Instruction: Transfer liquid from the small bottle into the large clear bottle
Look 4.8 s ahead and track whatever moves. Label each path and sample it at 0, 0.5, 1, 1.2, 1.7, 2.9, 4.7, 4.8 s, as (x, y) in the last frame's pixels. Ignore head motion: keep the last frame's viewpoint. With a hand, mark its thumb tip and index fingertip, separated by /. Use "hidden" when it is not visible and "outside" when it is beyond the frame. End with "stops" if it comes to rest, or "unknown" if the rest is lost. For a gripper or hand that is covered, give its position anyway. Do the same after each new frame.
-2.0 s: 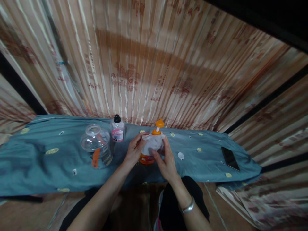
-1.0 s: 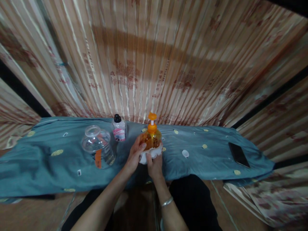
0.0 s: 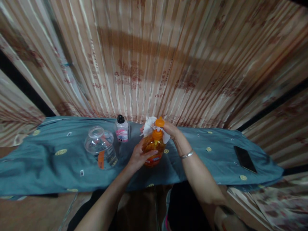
orange pump bottle: (154, 146) (156, 145) (149, 145) (145, 145) (139, 144) (149, 139) (192, 128) (192, 129)
white tissue: (151, 126) (168, 141) (162, 159) (159, 160) (142, 185) (163, 167) stops
right hand: (149, 124)/(154, 127) (163, 132)/(157, 135) (156, 143)/(148, 145) (155, 145)/(144, 148) (143, 167)/(132, 171) (140, 154)/(159, 134) (182, 134)/(202, 127) (184, 136)/(204, 130)

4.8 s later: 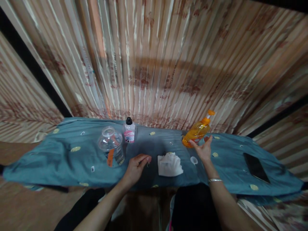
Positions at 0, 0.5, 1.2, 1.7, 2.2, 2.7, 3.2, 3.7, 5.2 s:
small clear bottle with pink label: (129, 132) (129, 132) (129, 132) (140, 139) (146, 157) (155, 169) (156, 166) (155, 165) (149, 163)
black bottle cap: (129, 121) (129, 121) (129, 121) (148, 124) (149, 143) (158, 146) (160, 145) (160, 146) (200, 163)
left hand: (151, 159)/(150, 158) (132, 165)/(134, 161) (95, 159)/(96, 157) (134, 176)/(129, 156) (151, 166)/(140, 147) (157, 180)/(154, 157) (157, 176)/(152, 153) (157, 175)/(152, 153) (151, 173)/(146, 151)
right hand: (189, 140)/(210, 135) (165, 152)/(169, 140) (128, 137)/(135, 117) (139, 136)/(146, 130) (142, 156)/(148, 141) (156, 149)/(150, 146) (158, 153)/(157, 140) (155, 157)/(158, 146) (195, 163)/(197, 163)

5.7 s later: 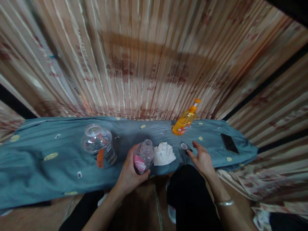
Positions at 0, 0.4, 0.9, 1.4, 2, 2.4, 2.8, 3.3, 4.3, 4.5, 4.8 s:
small clear bottle with pink label: (143, 157) (141, 158) (166, 141) (165, 145) (167, 141) (164, 140) (165, 143) (165, 144) (165, 142) (165, 142) (163, 145)
large clear bottle with orange label: (100, 147) (100, 147) (100, 147) (99, 146) (102, 144) (114, 145) (123, 143) (133, 149) (127, 148) (127, 147) (124, 146)
left hand: (147, 168)/(139, 146) (145, 171)/(136, 146) (106, 167)/(83, 153) (110, 155)/(95, 149) (113, 156)/(101, 153) (125, 163)/(110, 155) (131, 165)/(119, 153) (135, 172)/(125, 155) (115, 160)/(110, 148) (113, 155)/(114, 147) (108, 151)/(110, 150)
right hand: (185, 150)/(187, 143) (135, 172)/(138, 147) (163, 143)/(169, 133) (163, 149)/(166, 141) (166, 145)/(168, 140) (162, 144)/(164, 139) (162, 147)/(166, 140) (163, 148)/(166, 142) (162, 148)/(164, 142) (162, 148)/(164, 142) (159, 152)/(162, 139)

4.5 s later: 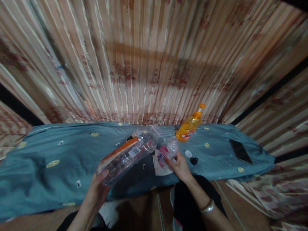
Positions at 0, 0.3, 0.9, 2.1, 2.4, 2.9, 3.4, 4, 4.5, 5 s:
large clear bottle with orange label: (127, 156) (124, 155) (124, 161) (122, 164) (121, 164) (119, 165) (117, 165) (118, 166) (116, 169) (117, 169)
left hand: (111, 166)/(114, 155) (106, 162)/(109, 159) (102, 168)/(104, 161) (98, 169)/(101, 166) (98, 169)/(98, 161) (94, 171)/(93, 160) (92, 171)/(90, 158) (103, 180)/(87, 153) (104, 186)/(80, 155) (103, 187)/(82, 156)

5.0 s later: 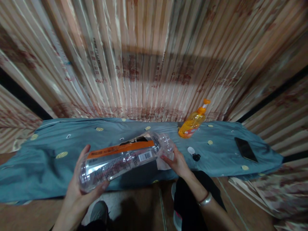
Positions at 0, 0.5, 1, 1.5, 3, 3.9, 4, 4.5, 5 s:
large clear bottle with orange label: (120, 161) (120, 162) (119, 164) (121, 168) (121, 171) stops
left hand: (108, 176)/(88, 147) (106, 178)/(90, 153) (111, 177)/(90, 154) (108, 182)/(90, 158) (114, 184)/(88, 154) (112, 185)/(91, 156) (111, 185)/(91, 156) (110, 186)/(89, 156) (110, 185)/(87, 156)

